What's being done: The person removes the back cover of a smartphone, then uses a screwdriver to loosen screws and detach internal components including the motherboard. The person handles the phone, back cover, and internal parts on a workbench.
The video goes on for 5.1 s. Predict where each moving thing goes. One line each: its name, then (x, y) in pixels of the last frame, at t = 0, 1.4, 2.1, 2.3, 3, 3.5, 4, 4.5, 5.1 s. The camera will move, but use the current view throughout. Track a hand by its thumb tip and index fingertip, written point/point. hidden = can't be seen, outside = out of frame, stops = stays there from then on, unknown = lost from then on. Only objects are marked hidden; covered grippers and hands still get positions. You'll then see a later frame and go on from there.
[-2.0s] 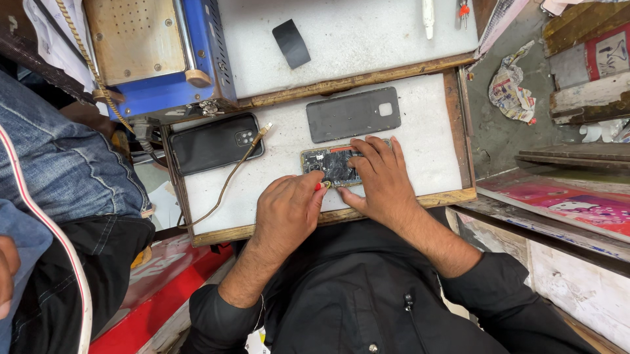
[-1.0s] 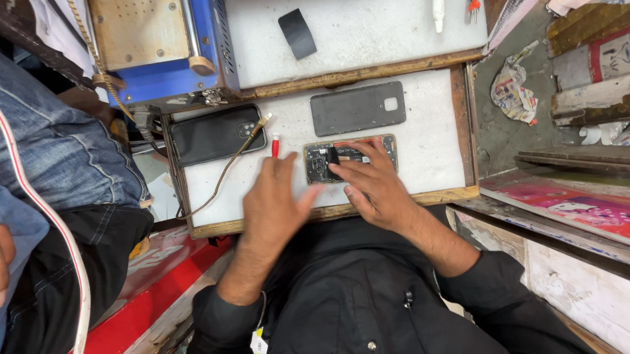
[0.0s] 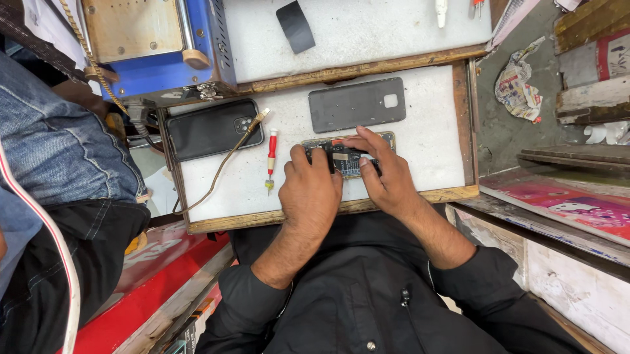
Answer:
red and white precision screwdriver: (272, 160) (272, 160) (272, 160) (272, 160) (293, 158) (289, 153) (294, 166) (267, 152) (290, 157)
left hand: (337, 176)/(319, 158) (325, 172)/(320, 162) (308, 163)/(302, 163) (299, 168)/(289, 163) (295, 168)/(294, 146) (291, 163)/(292, 145) (298, 175)/(301, 158) (277, 151)/(252, 132) (297, 158)/(288, 140)
right hand: (364, 160)/(361, 126) (376, 148)/(371, 118) (330, 185)/(319, 140) (328, 183)/(321, 144) (326, 185)/(316, 131) (327, 184)/(315, 151) (324, 183)/(318, 157) (323, 183)/(316, 166) (323, 183)/(320, 165)

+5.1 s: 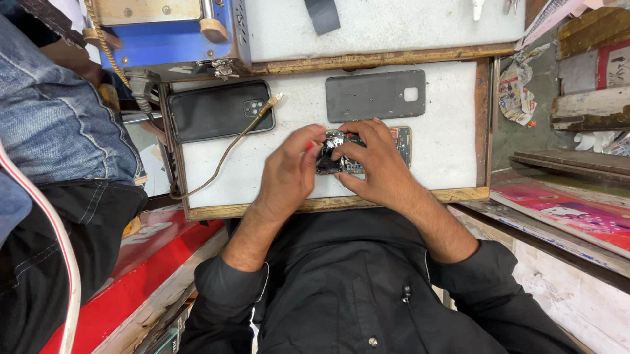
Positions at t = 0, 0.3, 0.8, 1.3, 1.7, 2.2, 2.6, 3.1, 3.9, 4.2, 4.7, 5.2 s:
red and white precision screwdriver: (313, 147) (308, 152) (299, 161) (291, 166) (289, 170) (283, 151) (280, 150) (289, 143) (302, 195) (299, 196) (309, 136) (320, 70)
motherboard cover plate with black flap: (331, 152) (333, 151) (331, 152) (327, 153) (328, 153) (327, 152) (328, 151) (330, 154) (299, 156) (292, 159) (285, 124) (366, 95)
left hand: (317, 147)/(314, 128) (320, 148)/(328, 130) (310, 162)/(291, 142) (299, 165)/(275, 148) (299, 170)/(278, 150) (293, 151)/(269, 132) (286, 149)/(262, 128) (332, 166)/(310, 145) (303, 155)/(296, 157) (295, 159)/(293, 168) (292, 127)/(285, 130) (340, 77)/(323, 54)
right hand: (339, 175)/(338, 157) (340, 175)/(340, 156) (341, 178)/(329, 151) (338, 178)/(340, 164) (338, 180)/(340, 163) (337, 181)/(340, 163) (333, 181)/(340, 162) (329, 175)/(329, 133) (385, 176)/(403, 127) (384, 173)/(406, 128) (386, 174)/(407, 140) (383, 181)/(401, 150)

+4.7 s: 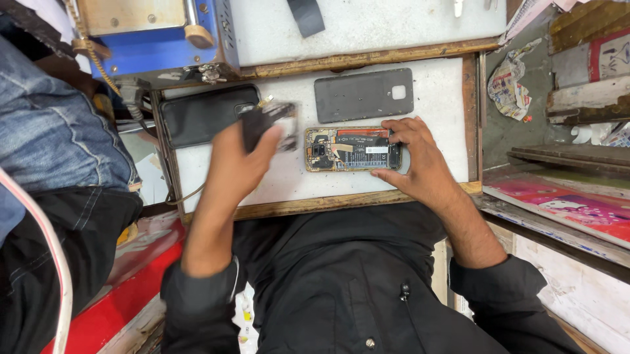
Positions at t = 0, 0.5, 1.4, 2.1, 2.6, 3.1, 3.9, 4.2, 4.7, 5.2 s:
opened smartphone with exposed internals: (353, 148) (350, 154) (348, 168) (314, 136) (317, 137) (317, 138) (317, 140) (317, 139) (320, 134) (321, 131)
red and white precision screwdriver: (296, 135) (303, 73) (265, 19) stops
motherboard cover plate with black flap: (271, 128) (352, 87) stops
left hand: (278, 130)/(273, 134) (324, 80)/(307, 59) (311, 158)/(306, 130) (301, 141)/(283, 112) (312, 145)/(314, 137) (309, 142)/(303, 131) (306, 136)/(305, 127) (306, 132)/(292, 100) (310, 131)/(309, 120) (317, 123)/(287, 81)
right hand: (375, 174)/(393, 140) (373, 181)/(388, 149) (350, 163)/(344, 128) (328, 138)/(321, 110) (326, 147)/(324, 108) (328, 143)/(326, 106) (326, 144)/(324, 111) (326, 143)/(325, 111) (330, 139)/(328, 105) (332, 137)/(330, 103)

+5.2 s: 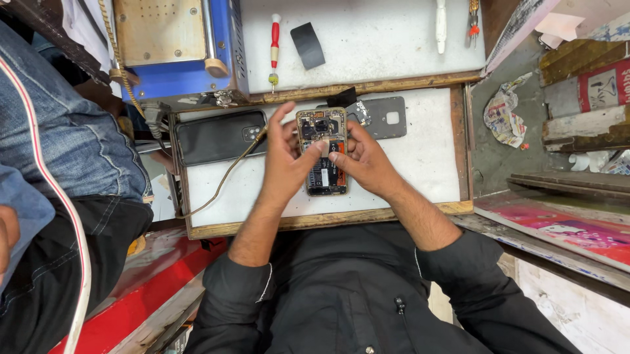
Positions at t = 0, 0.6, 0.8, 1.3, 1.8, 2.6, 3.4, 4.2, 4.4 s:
opened smartphone with exposed internals: (323, 151) (325, 146) (325, 147) (327, 147) (330, 150) (368, 143) (381, 138) (374, 148) (371, 150)
gold braided charging cable: (226, 173) (226, 173) (226, 173) (226, 173) (226, 173) (232, 192) (252, 204) (250, 202) (258, 198)
left hand: (319, 144)/(293, 108) (335, 132)/(318, 111) (335, 132)/(321, 111) (328, 134)/(325, 114) (333, 138)/(329, 122) (290, 157)/(288, 144) (327, 180)/(324, 166) (321, 180)/(318, 167) (330, 191)/(317, 151)
right hand: (333, 156)/(331, 127) (338, 154)/(333, 123) (339, 155)/(334, 124) (341, 153)/(335, 126) (343, 146)/(338, 125) (389, 134)/(388, 114) (406, 133)/(404, 116) (396, 147)/(397, 129) (394, 149)/(388, 131)

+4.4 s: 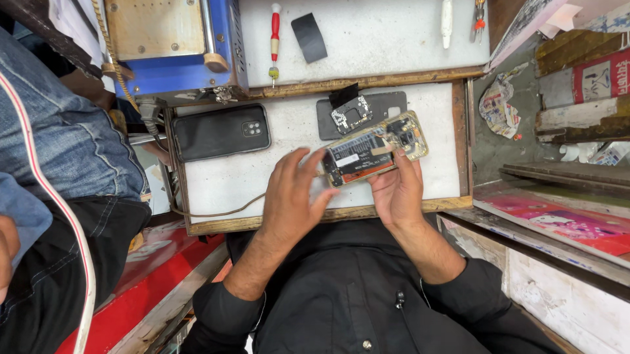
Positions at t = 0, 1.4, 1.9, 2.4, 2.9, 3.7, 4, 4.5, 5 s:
opened smartphone with exposed internals: (374, 149) (341, 142) (341, 141) (339, 143) (339, 143) (342, 142) (342, 144) (353, 158) (353, 161)
left hand: (334, 190)/(321, 151) (313, 134)/(337, 154) (314, 134)/(337, 156) (312, 135)/(337, 155) (311, 136)/(335, 153) (315, 137)/(338, 155) (316, 140)/(336, 158) (342, 188)/(348, 155) (340, 177)/(342, 144)
right hand: (399, 149)/(391, 130) (387, 208)/(388, 193) (373, 220)/(356, 207) (411, 158)/(402, 153) (406, 158)/(396, 154) (406, 157)/(398, 152) (403, 158)/(395, 152) (412, 159)/(418, 137) (406, 164)/(404, 148)

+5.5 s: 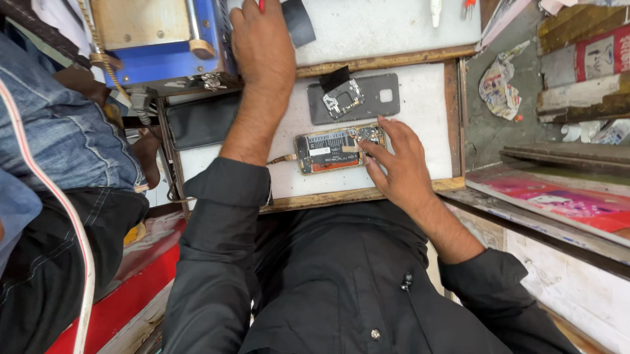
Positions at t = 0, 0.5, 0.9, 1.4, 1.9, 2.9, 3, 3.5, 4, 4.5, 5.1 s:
red and white precision screwdriver: (262, 7) (273, 127) (280, 132) (286, 131) (294, 130) hidden hidden hidden hidden (279, 142) (264, 147)
left hand: (270, 23)/(270, 0) (278, 124)/(256, 96) (285, 132)/(266, 113) (297, 144)/(300, 123) (308, 133)/(294, 123) (307, 133)/(300, 122) (305, 134)/(302, 123) (304, 134)/(299, 120) (305, 138)/(298, 118) (292, 141)/(274, 122) (275, 145)/(253, 129)
right hand: (370, 160)/(364, 142) (365, 165)/(357, 150) (320, 190)/(310, 175) (320, 190)/(311, 177) (319, 191)/(310, 179) (313, 146)/(314, 129) (313, 146)/(315, 127) (310, 146)/(312, 130) (310, 147)/(311, 130) (308, 146)/(310, 135) (316, 150)/(306, 130)

